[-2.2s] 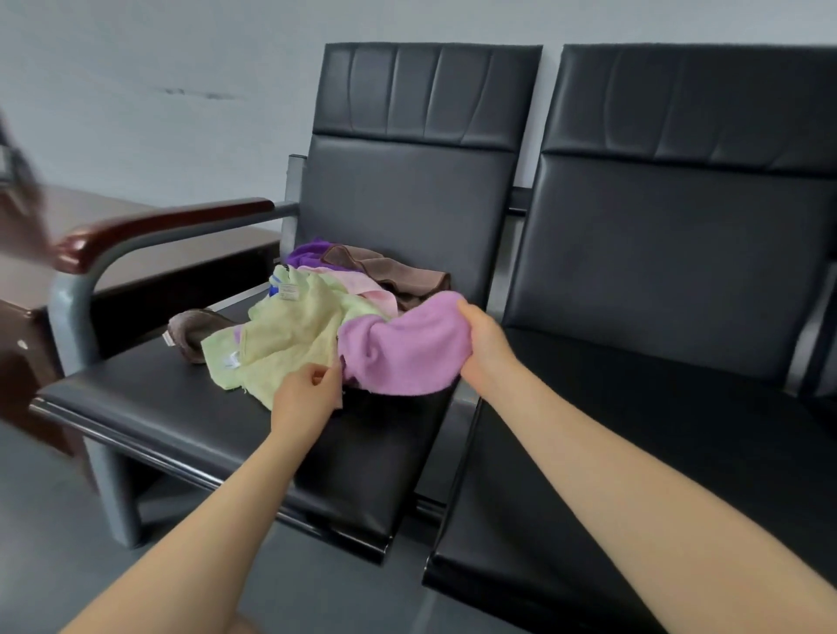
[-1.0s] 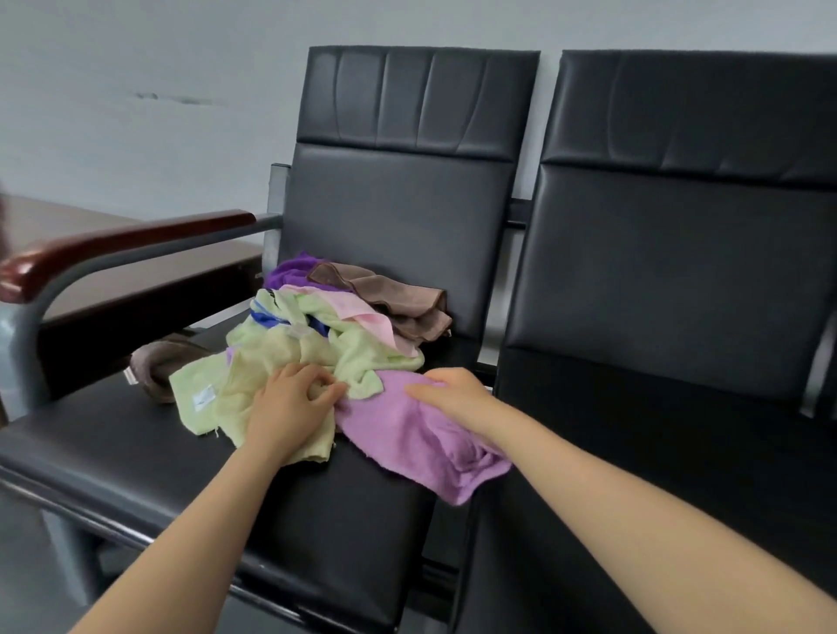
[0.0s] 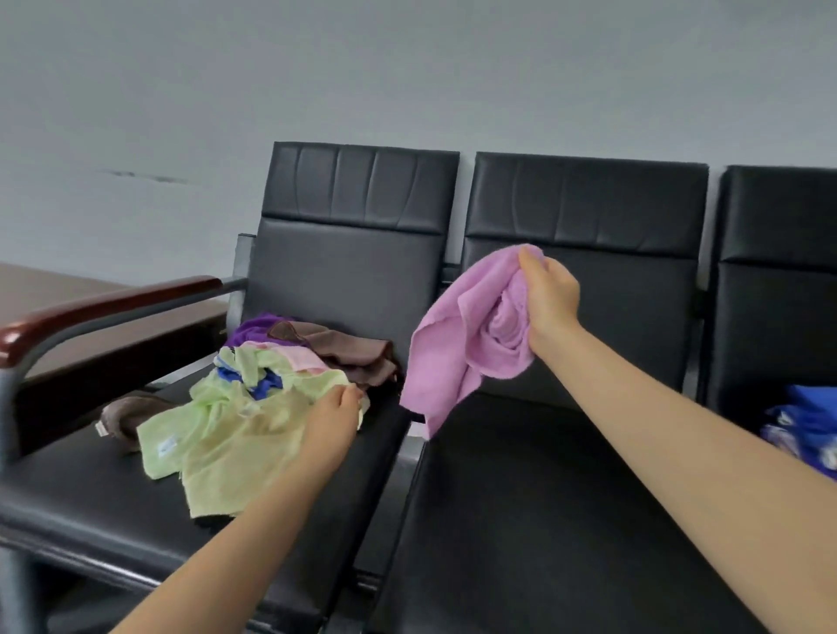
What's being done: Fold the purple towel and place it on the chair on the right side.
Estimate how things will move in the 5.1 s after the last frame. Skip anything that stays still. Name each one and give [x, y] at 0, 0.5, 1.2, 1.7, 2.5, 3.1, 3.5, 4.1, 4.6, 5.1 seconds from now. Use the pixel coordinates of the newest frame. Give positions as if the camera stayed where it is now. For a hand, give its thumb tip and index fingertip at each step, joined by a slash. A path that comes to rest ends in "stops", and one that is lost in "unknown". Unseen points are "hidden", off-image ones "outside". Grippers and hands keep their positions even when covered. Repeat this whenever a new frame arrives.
light purple towel: [473, 333] [581, 498] [599, 538] [606, 522] [595, 557] [608, 564] [603, 567] [573, 507] [555, 507] [579, 532]
beige towel: [246, 451] [277, 440] stops
left hand: [349, 390]/[363, 402] [494, 467]/[507, 487] [525, 457]/[514, 489] [476, 423]/[492, 434] [483, 434]/[475, 460] [513, 455]/[494, 457] [507, 462]/[508, 477] [474, 421]/[479, 409] [481, 411]/[470, 400] [528, 491]/[535, 504]
right hand: [524, 253]/[515, 262] [610, 470]/[605, 479] [589, 454]/[601, 487] [625, 446]/[618, 438] [557, 486]/[565, 479] [596, 505]/[607, 503] [606, 501]/[613, 501] [661, 414]/[652, 420] [617, 429]/[628, 411] [604, 529]/[601, 523]

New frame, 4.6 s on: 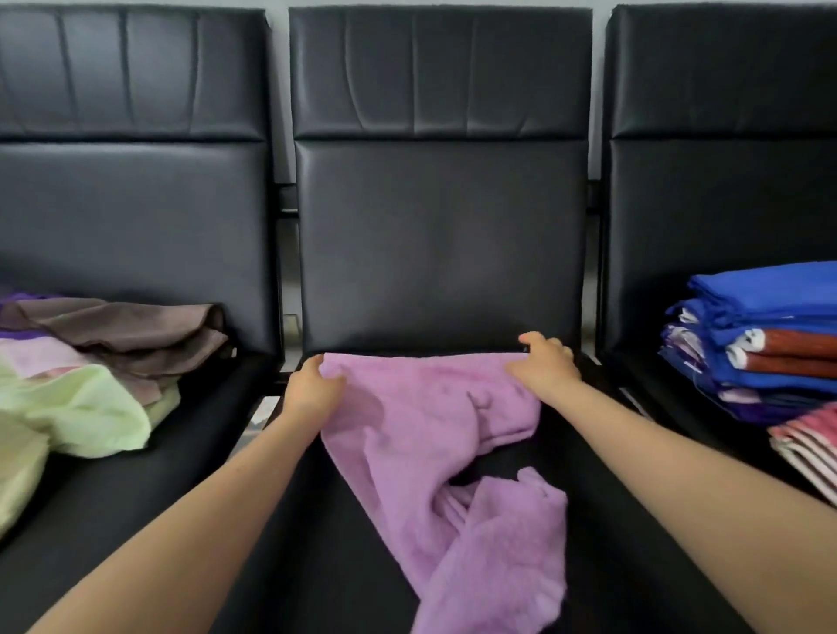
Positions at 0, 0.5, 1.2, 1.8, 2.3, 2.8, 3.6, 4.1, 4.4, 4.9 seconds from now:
light purple towel: [445, 477] [452, 535] [467, 535] [513, 495] [522, 499] [527, 525] [475, 578] [482, 553] [474, 560] [457, 516]
left hand: [338, 377]/[328, 364] [379, 493]/[390, 509] [442, 500]/[429, 505] [315, 395]/[316, 383] [405, 522]/[370, 561] [478, 503]/[473, 519] [287, 422]/[297, 399] [403, 534]/[409, 526] outside [417, 536]/[411, 544]
right hand: [511, 365]/[523, 339] [482, 526]/[482, 512] [506, 486]/[525, 507] [660, 389]/[661, 389] [647, 514]/[668, 513] [623, 561]/[621, 553] [679, 426]/[645, 407] [583, 503]/[582, 477] outside [496, 584]/[525, 593]

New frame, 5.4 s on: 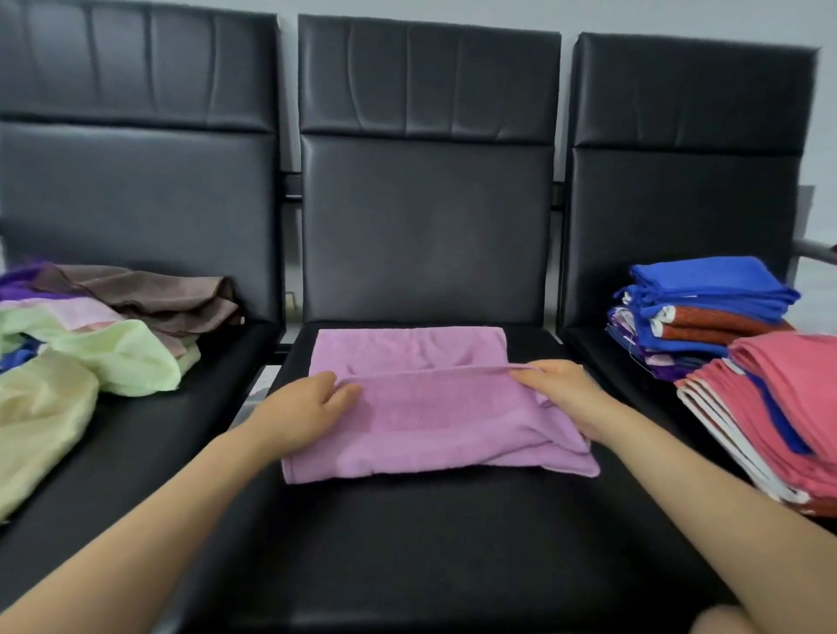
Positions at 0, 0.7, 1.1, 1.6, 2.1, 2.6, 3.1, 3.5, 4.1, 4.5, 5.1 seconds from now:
light purple towel: [429, 408] [422, 401] [449, 476] [487, 486] [481, 499] [480, 509] [480, 512] [483, 510] [487, 509] [487, 509] [472, 338]
left hand: [355, 386]/[327, 407] [346, 374]/[331, 400] [356, 428]/[338, 442] [352, 361]/[348, 378] [356, 378]/[344, 395] [357, 387]/[353, 394] [355, 403]/[342, 417] [355, 401]/[342, 413] [357, 405]/[340, 416] [360, 410]/[341, 429] [302, 107]/[281, 155]
right hand: [512, 372]/[507, 383] [482, 379]/[496, 394] [503, 448]/[530, 447] [563, 357]/[549, 356] [537, 372]/[535, 378] [520, 394]/[519, 394] [523, 399]/[520, 405] [529, 404]/[519, 404] [525, 413]/[519, 404] [533, 412]/[540, 419] [653, 92]/[645, 91]

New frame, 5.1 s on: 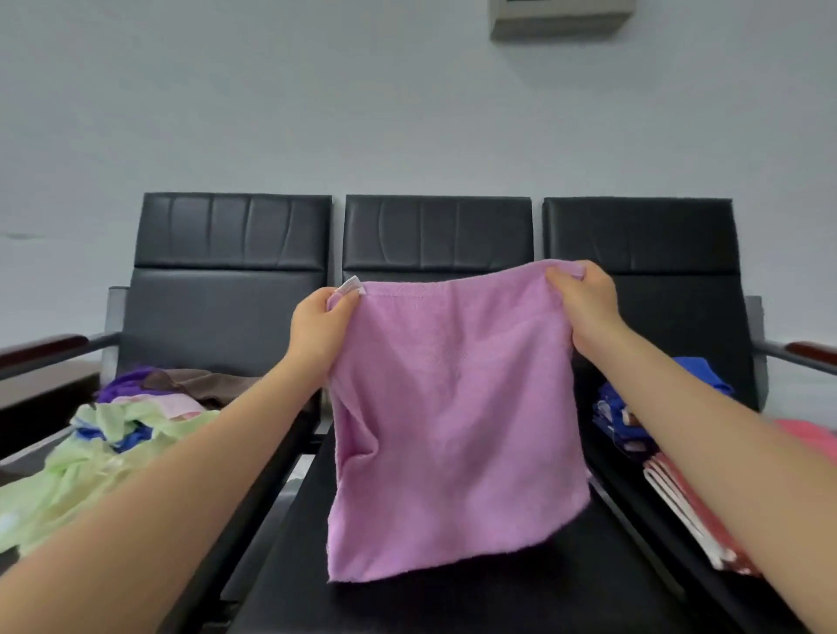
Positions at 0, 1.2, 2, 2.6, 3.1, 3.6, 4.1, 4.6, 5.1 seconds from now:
light purple towel: [455, 418] [457, 563] [459, 556] [444, 524] [452, 523] [449, 526] [433, 534] [440, 511] [441, 512]
left hand: [355, 287]/[343, 314] [367, 433]/[360, 441] [360, 439]/[349, 424] [340, 526]/[327, 547] [358, 530]/[345, 543] [358, 525]/[353, 548] [310, 578]/[308, 531] [396, 543]/[393, 541] [359, 514]/[334, 533]
right hand: [554, 270]/[551, 268] [535, 450]/[518, 449] [511, 441]/[517, 418] [450, 530]/[446, 532] [423, 618]/[405, 582] [417, 608]/[407, 584] [427, 613]/[435, 606] [441, 578]/[465, 572] [545, 515]/[579, 529]

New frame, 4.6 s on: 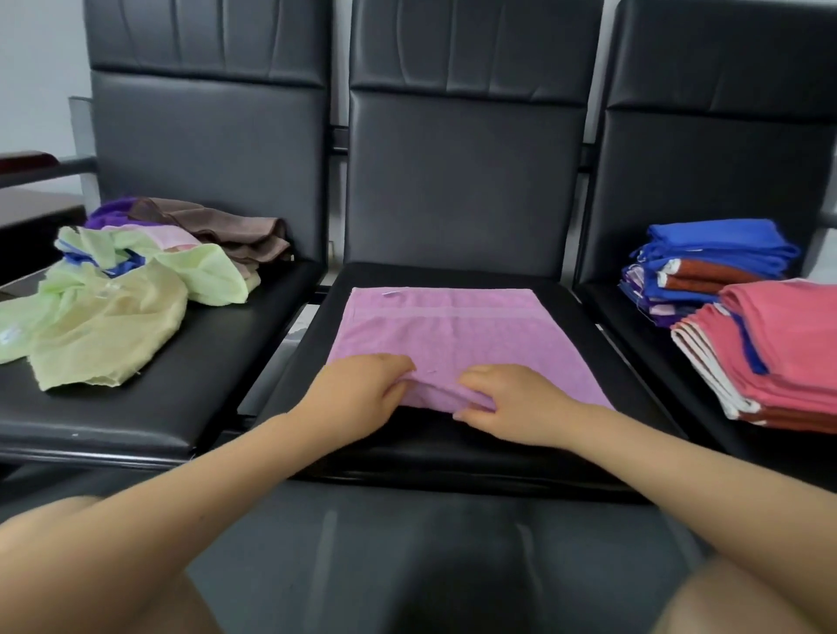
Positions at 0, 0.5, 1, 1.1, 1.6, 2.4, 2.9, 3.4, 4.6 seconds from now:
light purple towel: [458, 350] [465, 353] [483, 405] [481, 395] [467, 345] [455, 352] [462, 351] [427, 338] [397, 342]
left hand: [411, 376]/[406, 376] [372, 348]/[346, 365] [358, 343]/[342, 369] [355, 328]/[338, 352] [356, 285]/[350, 304] [350, 313]/[339, 303] [359, 322]/[359, 296] [356, 302]/[366, 297] [361, 327]/[345, 341]
right hand: [454, 409]/[479, 406] [567, 363]/[602, 376] [570, 380]/[602, 401] [578, 366]/[587, 381] [569, 298]/[558, 296] [540, 331]/[563, 343] [562, 324]/[564, 327] [472, 291]/[460, 286] [430, 341]/[464, 347]

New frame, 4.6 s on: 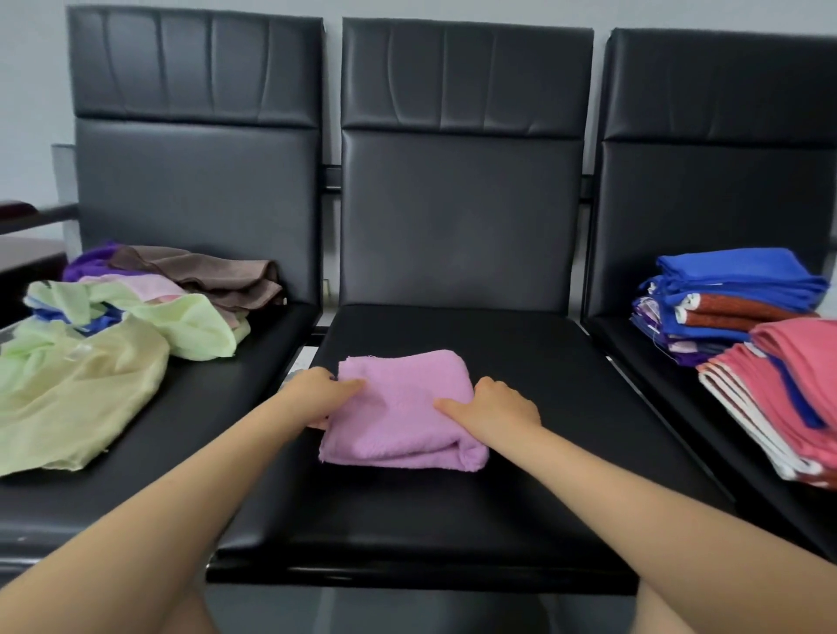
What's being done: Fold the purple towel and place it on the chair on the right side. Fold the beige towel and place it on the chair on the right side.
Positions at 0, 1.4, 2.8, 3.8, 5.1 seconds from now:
light purple towel: [403, 409] outside outside outside outside
beige towel: [81, 395] hidden hidden hidden [156, 421]
stack of folded pink and rust towels: [779, 399] [779, 399] outside outside outside
left hand: [361, 383]/[343, 398] outside/[749, 340] outside [449, 319]/[468, 349] [13, 368]/[18, 366]
right hand: [437, 396]/[474, 399] outside outside [533, 341]/[529, 366] [145, 337]/[146, 354]

